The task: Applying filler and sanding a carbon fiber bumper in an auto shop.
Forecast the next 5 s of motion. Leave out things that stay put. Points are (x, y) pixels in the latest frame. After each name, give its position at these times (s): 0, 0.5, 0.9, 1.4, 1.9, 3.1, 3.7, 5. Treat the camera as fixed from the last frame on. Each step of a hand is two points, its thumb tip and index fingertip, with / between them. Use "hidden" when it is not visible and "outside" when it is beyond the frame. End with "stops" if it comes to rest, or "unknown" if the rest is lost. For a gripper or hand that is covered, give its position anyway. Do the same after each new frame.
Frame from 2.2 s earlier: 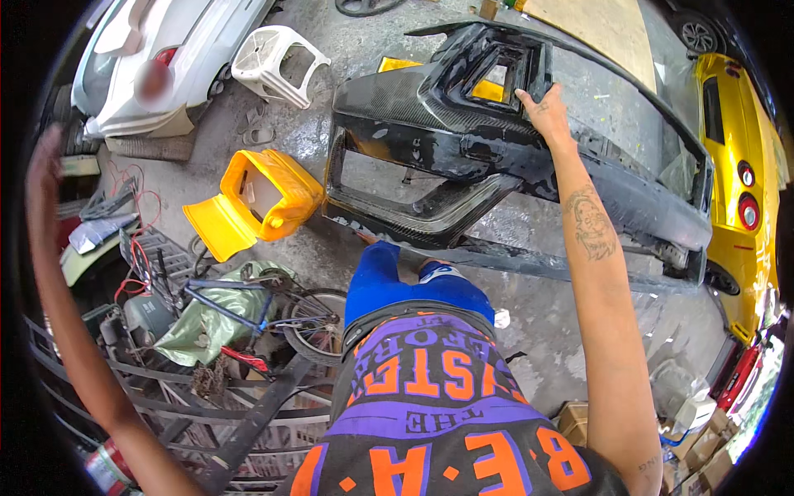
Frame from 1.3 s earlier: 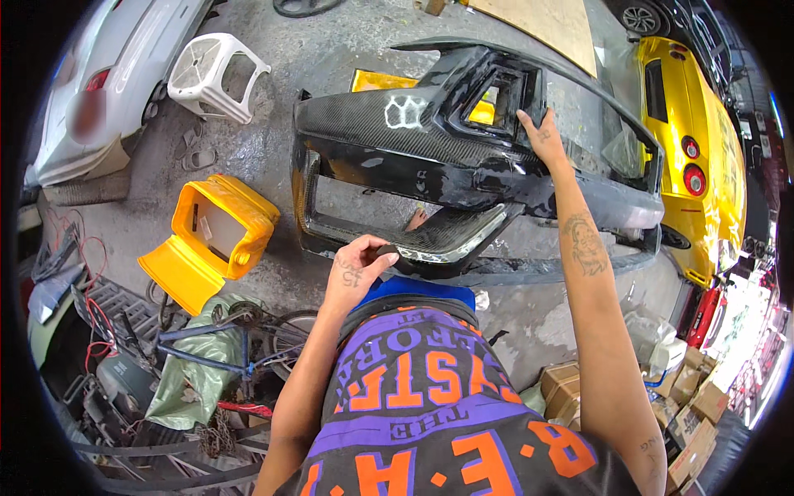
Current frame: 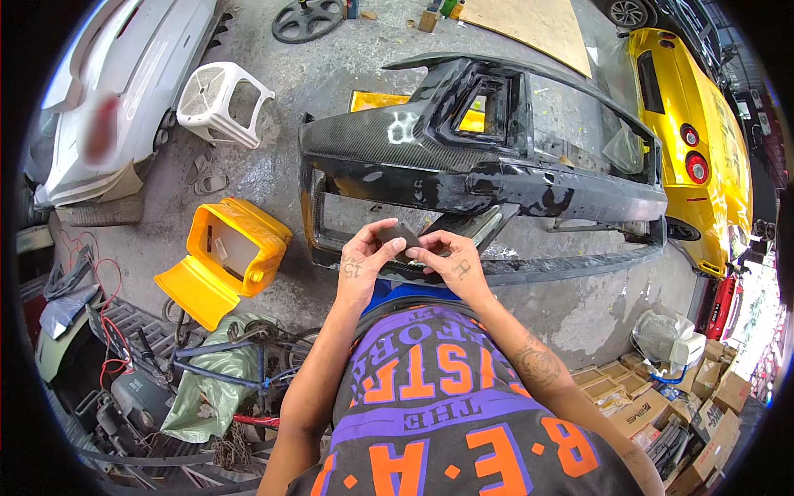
small dark piece of sandpaper: (398, 236) (402, 246) (406, 248) (406, 240) (410, 226) (426, 239) (400, 250) (440, 245)
left hand: (401, 241)/(397, 227) (406, 247)/(403, 242) (399, 242)/(398, 245) (399, 235)/(391, 239) (411, 233)/(404, 220) (418, 229)/(424, 233) (417, 250)/(412, 252) (440, 253)/(440, 252)
right hand: (411, 251)/(415, 244) (417, 240)/(417, 236) (417, 241)/(416, 236) (408, 246)/(415, 249) (421, 213)/(419, 236) (437, 227)/(434, 223) (475, 275)/(471, 270) (504, 160)/(515, 139)

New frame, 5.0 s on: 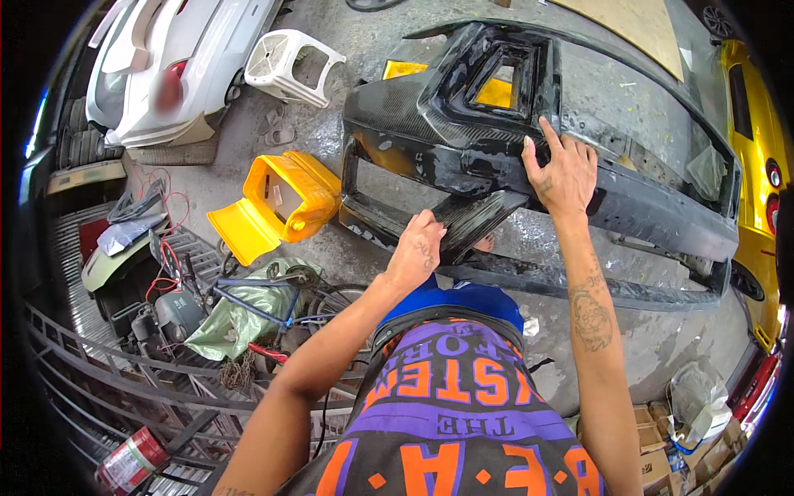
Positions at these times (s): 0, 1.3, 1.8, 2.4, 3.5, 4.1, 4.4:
small dark piece of sandpaper: (443, 226) hidden hidden hidden (423, 222) hidden hidden
left hand: (440, 235)/(441, 233) (435, 254)/(445, 237) (444, 242)/(453, 228) (434, 249)/(447, 234) (421, 234)/(432, 223) (424, 252)/(444, 239) (425, 254)/(444, 239)
right hand: (527, 142)/(546, 119) (551, 150)/(553, 125) (553, 149)/(553, 123) stops

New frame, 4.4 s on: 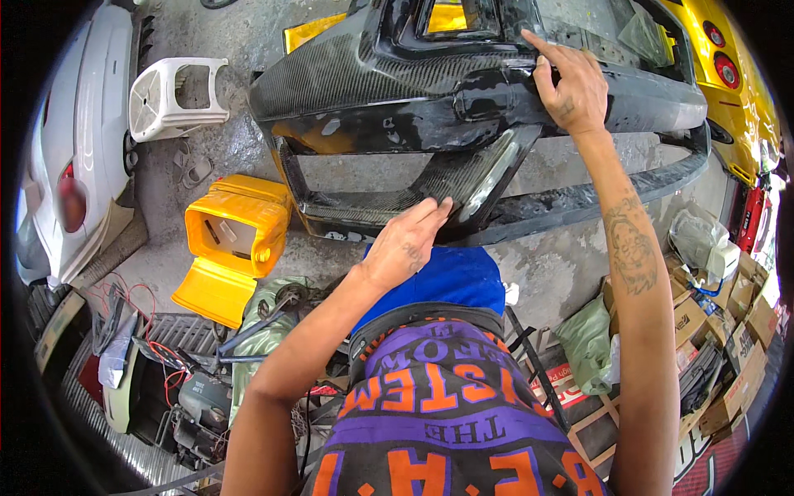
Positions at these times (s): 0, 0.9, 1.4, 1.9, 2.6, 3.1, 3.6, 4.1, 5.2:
left hand: (434, 231)/(452, 206) (429, 220)/(439, 199) (444, 220)/(452, 200) (440, 220)/(447, 200) (436, 226)/(447, 203) (435, 228)/(450, 207) (439, 227)/(453, 205) (437, 225)/(452, 202) (437, 212)/(449, 194)

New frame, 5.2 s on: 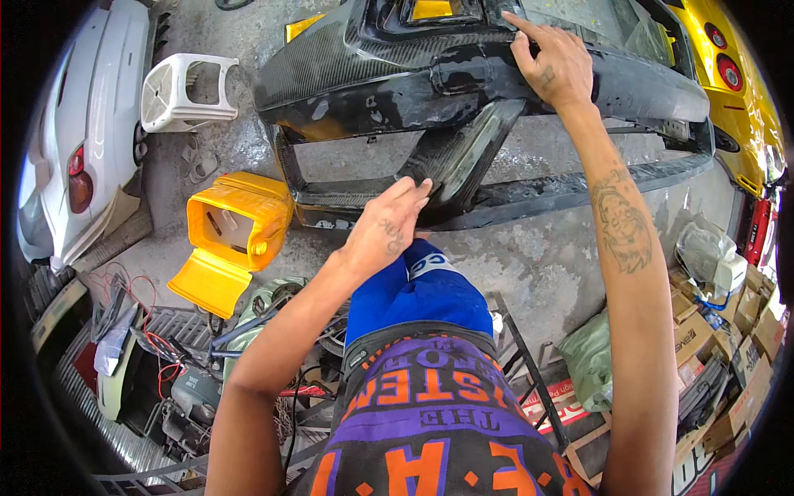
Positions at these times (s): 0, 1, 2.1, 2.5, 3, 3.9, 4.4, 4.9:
small dark piece of sandpaper: hidden (232, 207) (265, 194) (428, 203) hidden hidden (416, 177) (421, 187)
left hand: (423, 194)/(435, 176) (230, 213)/(237, 211) (265, 203)/(261, 192) (418, 204)/(433, 189) (420, 208)/(438, 192) (413, 216)/(434, 199) (414, 187)/(410, 172) (415, 195)/(407, 185)
right hand: (520, 35)/(507, 13) (576, 46)/(562, 27) (547, 29)/(537, 11) (537, 32)/(527, 15) (535, 35)/(522, 17) (547, 35)/(535, 19) (551, 33)/(541, 16) (548, 31)/(535, 13)

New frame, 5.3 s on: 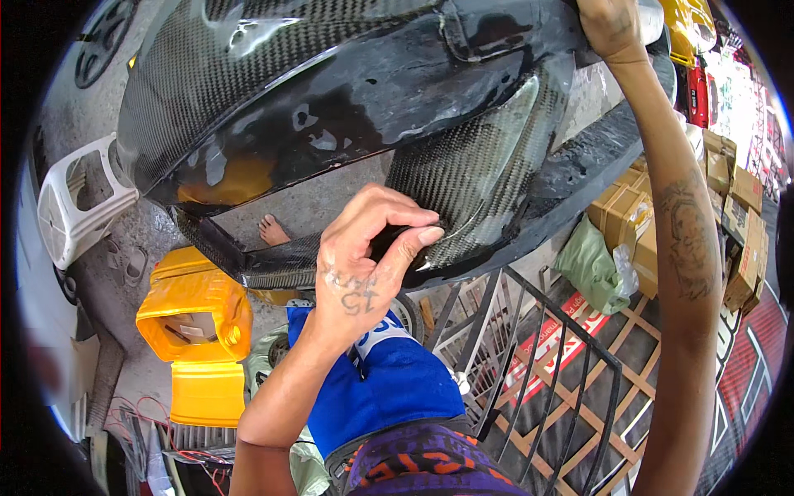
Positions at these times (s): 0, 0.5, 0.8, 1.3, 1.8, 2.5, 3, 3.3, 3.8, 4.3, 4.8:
small dark piece of sandpaper: (428, 227) (422, 236) (420, 226) (429, 228) (446, 218) (449, 210) (451, 215) hidden hidden hidden (451, 236)
left hand: (427, 233)/(426, 219) (424, 237)/(417, 232) (427, 237)/(423, 220) (430, 240)/(434, 221) (440, 226)/(443, 220) (439, 212)/(443, 205) (441, 224)/(448, 216) (442, 219)/(447, 215) (445, 222)/(453, 215) (452, 221)/(456, 210) (444, 225)/(449, 219)

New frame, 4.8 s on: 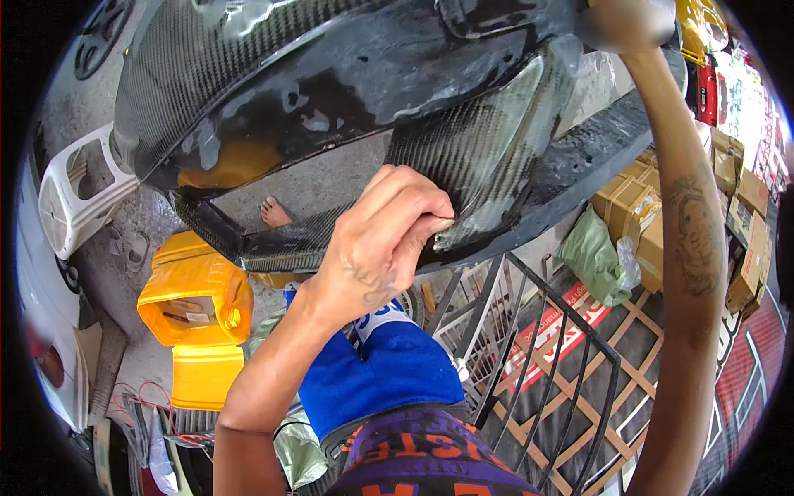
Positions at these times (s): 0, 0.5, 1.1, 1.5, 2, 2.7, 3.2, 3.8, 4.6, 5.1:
small dark piece of sandpaper: (444, 219) (423, 196) (430, 208) (439, 206) (434, 216) (436, 214) (403, 191) (442, 202) (416, 211) (438, 203)
left hand: (438, 208)/(443, 202) (421, 202)/(417, 188) (432, 204)/(429, 196) (432, 207)/(436, 196) (436, 207)/(434, 200) (431, 206)/(431, 198) (410, 189)/(401, 185) (435, 205)/(436, 197) (419, 200)/(412, 198) (432, 201)/(436, 194)

